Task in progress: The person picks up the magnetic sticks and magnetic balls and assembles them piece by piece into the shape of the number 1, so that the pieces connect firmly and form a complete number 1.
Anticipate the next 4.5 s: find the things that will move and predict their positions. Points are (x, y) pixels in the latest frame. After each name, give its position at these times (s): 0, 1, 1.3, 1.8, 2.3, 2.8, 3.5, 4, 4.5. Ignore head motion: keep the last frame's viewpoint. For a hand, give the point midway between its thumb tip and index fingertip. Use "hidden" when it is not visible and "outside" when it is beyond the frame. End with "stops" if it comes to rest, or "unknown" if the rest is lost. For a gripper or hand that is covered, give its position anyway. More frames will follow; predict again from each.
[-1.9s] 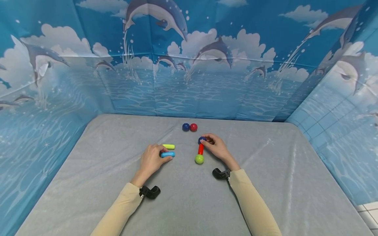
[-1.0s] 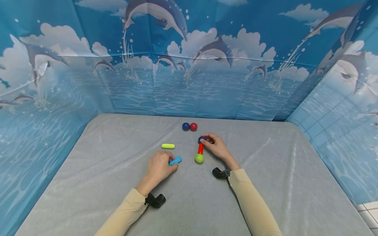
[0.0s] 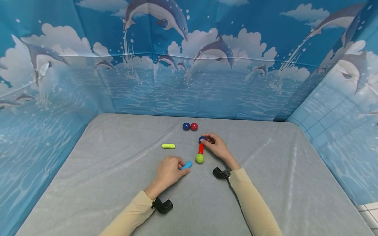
light blue magnetic stick: (186, 167) (192, 166) (192, 166) (193, 166) stops
left hand: (193, 169) (198, 169) stops

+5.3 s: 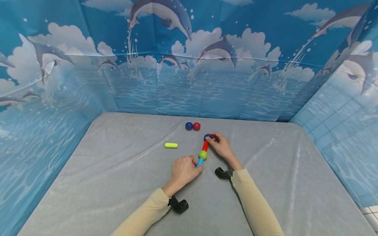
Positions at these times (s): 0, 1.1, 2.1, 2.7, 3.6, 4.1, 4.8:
right hand: (213, 136) (220, 135) (213, 151) (210, 153) (212, 152) stops

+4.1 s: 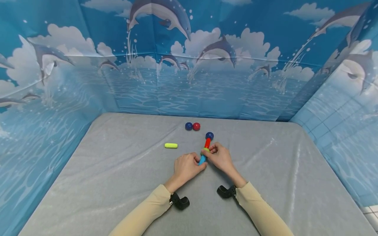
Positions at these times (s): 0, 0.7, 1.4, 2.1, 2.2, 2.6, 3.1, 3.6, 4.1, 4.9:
left hand: (209, 163) (205, 160) (195, 135) (194, 127) (194, 127) (196, 128) (197, 127) (197, 127) (197, 127) (195, 129)

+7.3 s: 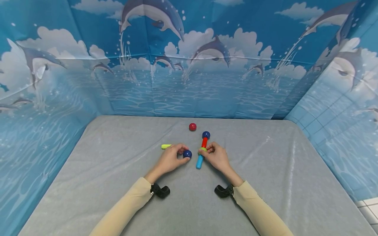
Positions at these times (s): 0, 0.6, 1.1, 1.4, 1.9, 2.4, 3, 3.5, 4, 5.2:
dark blue magnetic ball: (187, 155) (187, 158) (188, 159) (188, 159) (188, 161) (188, 164) (190, 165) (191, 167) (192, 168) (194, 170)
left hand: (195, 154) (195, 158) (196, 159) (197, 159) (196, 161) (195, 164) (197, 165) (198, 166) (199, 167) (201, 170)

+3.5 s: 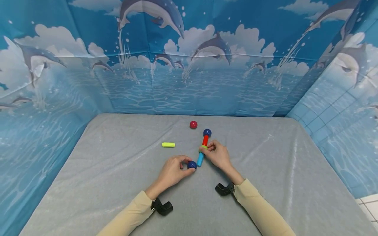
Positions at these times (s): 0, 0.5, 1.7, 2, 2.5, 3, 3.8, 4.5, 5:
dark blue magnetic ball: (192, 166) (193, 167) (195, 169) (196, 169) (196, 169) (197, 168) (199, 170) stops
left hand: (199, 166) (200, 166) (202, 169) (203, 169) (203, 169) (203, 169) (206, 170) stops

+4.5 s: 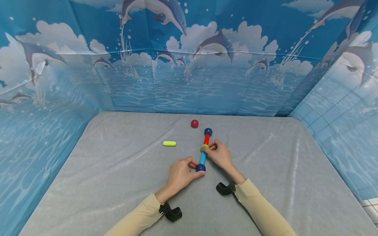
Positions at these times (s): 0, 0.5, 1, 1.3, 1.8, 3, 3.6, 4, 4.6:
left hand: (207, 169) (208, 169) (209, 169) (209, 169) (205, 169) (185, 148) (180, 144) stops

